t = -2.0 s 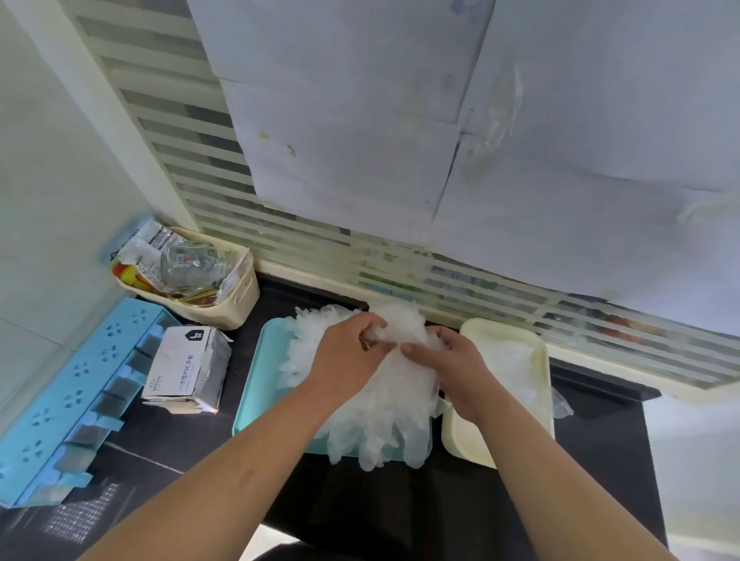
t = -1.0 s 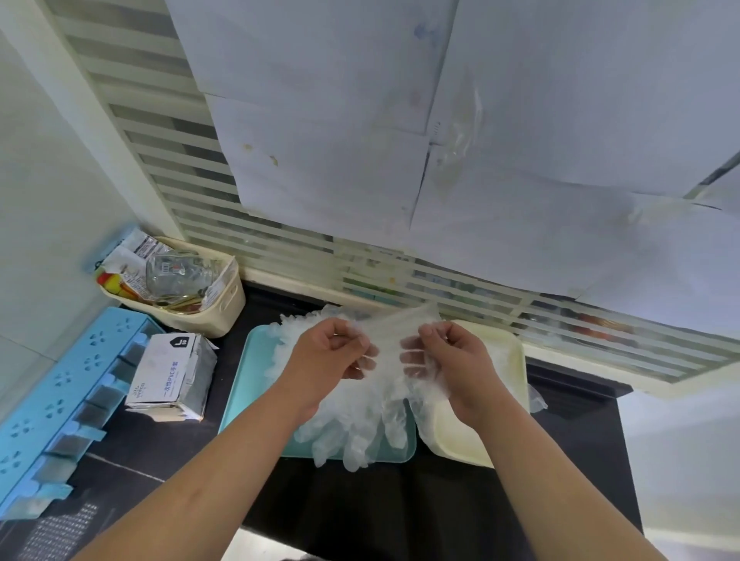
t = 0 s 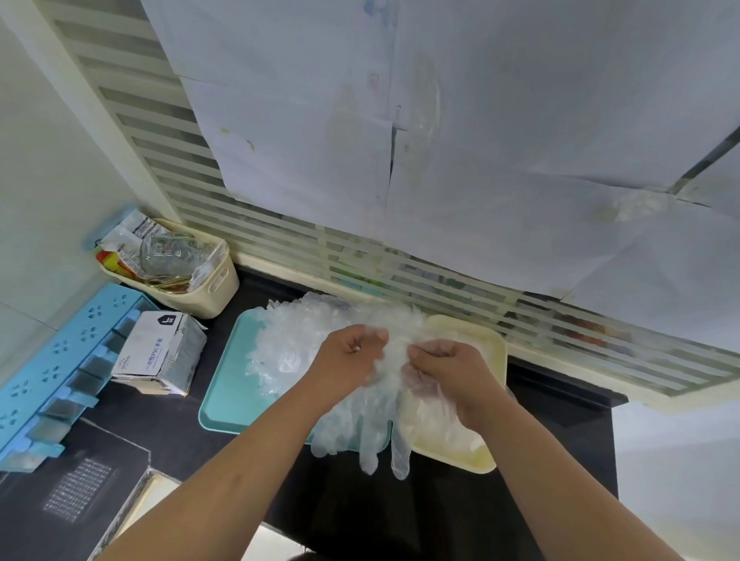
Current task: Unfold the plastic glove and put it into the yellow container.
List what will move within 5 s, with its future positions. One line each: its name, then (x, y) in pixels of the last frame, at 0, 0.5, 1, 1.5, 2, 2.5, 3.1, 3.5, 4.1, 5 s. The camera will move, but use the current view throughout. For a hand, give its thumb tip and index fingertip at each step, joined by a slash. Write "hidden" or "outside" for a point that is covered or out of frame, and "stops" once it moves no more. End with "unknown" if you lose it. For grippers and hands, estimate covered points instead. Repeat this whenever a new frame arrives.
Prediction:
clear plastic glove: (395, 387) (393, 373) (384, 382) (349, 359) (393, 351) (441, 370) (437, 355) (472, 363) (480, 369) (497, 403)
left hand: (380, 330)/(385, 343) (341, 357)/(337, 334) (308, 366)/(315, 353) (294, 314)/(304, 317) (374, 327)/(397, 307) (383, 297)/(395, 322) (385, 296)/(383, 293) (433, 312)/(445, 300) (387, 342)/(394, 345) (443, 357)/(448, 339)
right hand: (408, 354)/(407, 356) (422, 366)/(412, 362) (404, 366)/(395, 370) (388, 351)/(376, 356) (405, 339)/(397, 346) (459, 362)/(455, 372) (484, 394)/(478, 391) (504, 372)/(484, 366) (504, 347)/(487, 348) (528, 391)/(519, 397)

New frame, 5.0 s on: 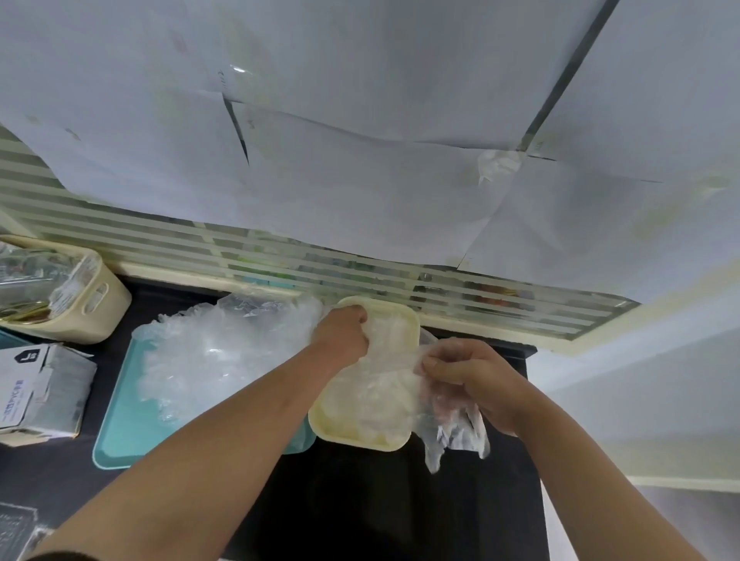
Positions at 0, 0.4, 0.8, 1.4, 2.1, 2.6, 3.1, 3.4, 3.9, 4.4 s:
clear plastic glove: (405, 382) (364, 357) (378, 356) (364, 368) (362, 359) hidden hidden hidden hidden hidden
clear plastic glove: hidden hidden hidden hidden (270, 382) (236, 345) (236, 358) (235, 379) (289, 396) (299, 408)
left hand: (358, 341)/(363, 322) (322, 299)/(329, 290) (379, 383)/(387, 349) (301, 338)/(313, 328) (233, 388)/(254, 367) (220, 319)/(232, 325) (205, 323)/(224, 324) (214, 339)/(221, 336) (241, 375)/(245, 366) (256, 382)/(265, 380)
right hand: (425, 367)/(418, 374) (390, 328)/(388, 338) (411, 324)/(405, 302) (342, 356)/(360, 350) (280, 373)/(268, 362) (231, 369)/(271, 309) (247, 358)/(257, 361) (244, 384)/(260, 376) (308, 362)/(309, 374) (307, 385)/(304, 398)

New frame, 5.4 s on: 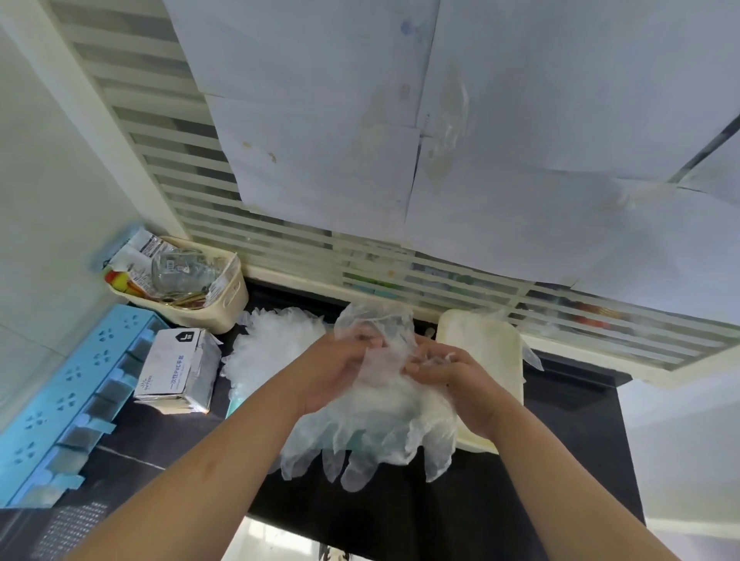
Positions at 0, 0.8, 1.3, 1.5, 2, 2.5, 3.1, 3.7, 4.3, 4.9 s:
clear plastic glove: (387, 382) (494, 370) (519, 404) (496, 366) (489, 363) (485, 375) (477, 365) hidden hidden hidden
clear plastic glove: hidden hidden hidden hidden hidden hidden (392, 380) (390, 348) (389, 338) (387, 354)
left hand: (380, 351)/(387, 344) (428, 307)/(433, 304) (473, 352)/(472, 338) (453, 324)/(452, 312) (483, 387)/(487, 338) (463, 390)/(475, 361) (396, 420)/(394, 402) (369, 350)/(364, 341) (360, 298)/(389, 331) (375, 327)/(385, 330)
right hand: (406, 377)/(402, 376) (511, 400)/(514, 401) (534, 368)/(527, 372) (508, 342)/(506, 345) (510, 332)/(510, 317) (500, 381)/(481, 364) (451, 368)/(446, 371) (392, 330)/(408, 326) (410, 335)/(406, 343) (420, 312)/(429, 303)

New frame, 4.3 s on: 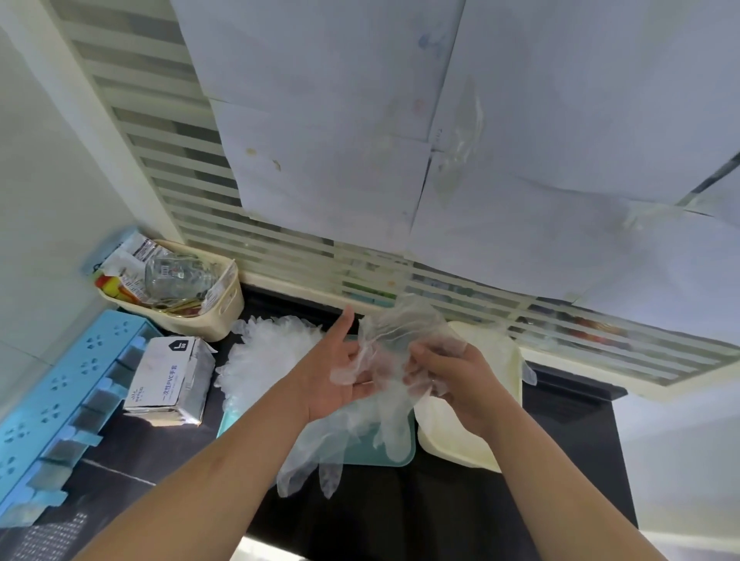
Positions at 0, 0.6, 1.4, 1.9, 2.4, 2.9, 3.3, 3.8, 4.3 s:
clear plastic glove: (393, 353) (392, 371) (407, 386) (439, 395) (464, 419) (416, 390) (417, 368) (480, 386) (527, 406)
left hand: (364, 312)/(391, 345) (380, 342)/(389, 345) (392, 334)/(395, 356) (367, 382)/(368, 388) (386, 394)/(391, 393) (384, 339)/(375, 322) (405, 331)/(413, 331) (449, 333)/(457, 337) (487, 364)/(496, 361)
right hand: (414, 350)/(410, 358) (428, 330)/(434, 318) (432, 336)/(421, 359) (472, 352)/(458, 369) (477, 401)/(457, 390) (430, 373)/(427, 365) (443, 365)/(434, 356) (501, 380)/(505, 384) (556, 425)/(537, 423)

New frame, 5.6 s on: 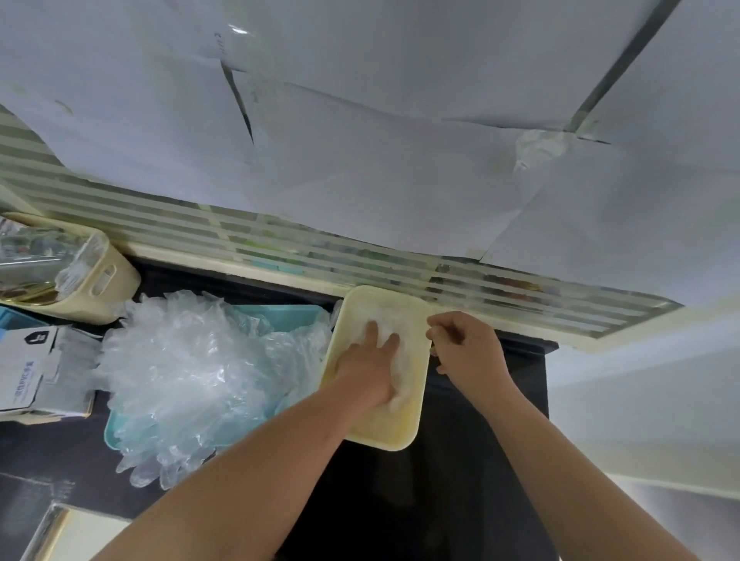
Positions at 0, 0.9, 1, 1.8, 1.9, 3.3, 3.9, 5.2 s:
clear plastic glove: hidden (321, 341) (326, 337) (339, 359) (338, 357) (280, 350) (288, 367) (356, 398)
left hand: (389, 390)/(395, 328) (308, 367)/(331, 353) (323, 363)/(339, 343) (337, 350)/(343, 342) (325, 353)/(333, 340) (192, 372)/(205, 344) (252, 323)/(259, 333) (299, 414)/(309, 376)
right hand: (440, 331)/(429, 319) (359, 361)/(346, 347) (365, 361)/(353, 348) (372, 358)/(356, 343) (373, 357)/(359, 340) (290, 348)/(301, 346) (312, 361)/(321, 367) (361, 357)/(368, 378)

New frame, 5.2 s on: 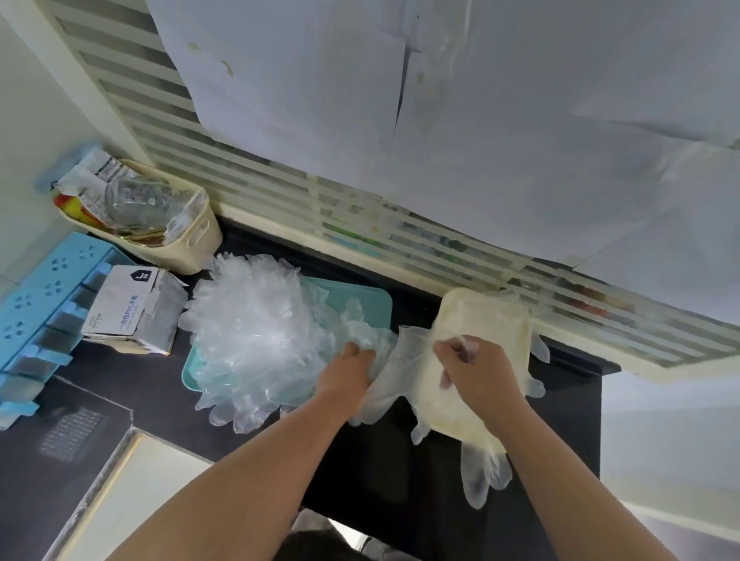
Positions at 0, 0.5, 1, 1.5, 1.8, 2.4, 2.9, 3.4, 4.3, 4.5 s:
clear plastic glove: (422, 382) (389, 378) (365, 346) (484, 398) (547, 432) (507, 376) (489, 361) (487, 362) (473, 361) (473, 361)
clear plastic glove: hidden hidden hidden hidden hidden hidden (383, 350) (383, 350) (369, 341) (354, 321)
left hand: (358, 389)/(370, 355) (346, 328)/(352, 332) (329, 280)/(356, 302) (409, 292)/(417, 292) (495, 334)/(491, 329) (459, 311)/(462, 303) (485, 396)/(496, 329) (475, 382)/(472, 353) (362, 372)/(364, 356) (361, 346)/(354, 322)
right hand: (443, 342)/(445, 364) (401, 347)/(403, 366) (389, 333)/(386, 337) (485, 381)/(482, 386) (539, 401)/(523, 404) (494, 321)/(495, 329) (538, 348)/(517, 335) (496, 380)/(480, 353) (407, 362)/(396, 349) (389, 354)/(411, 305)

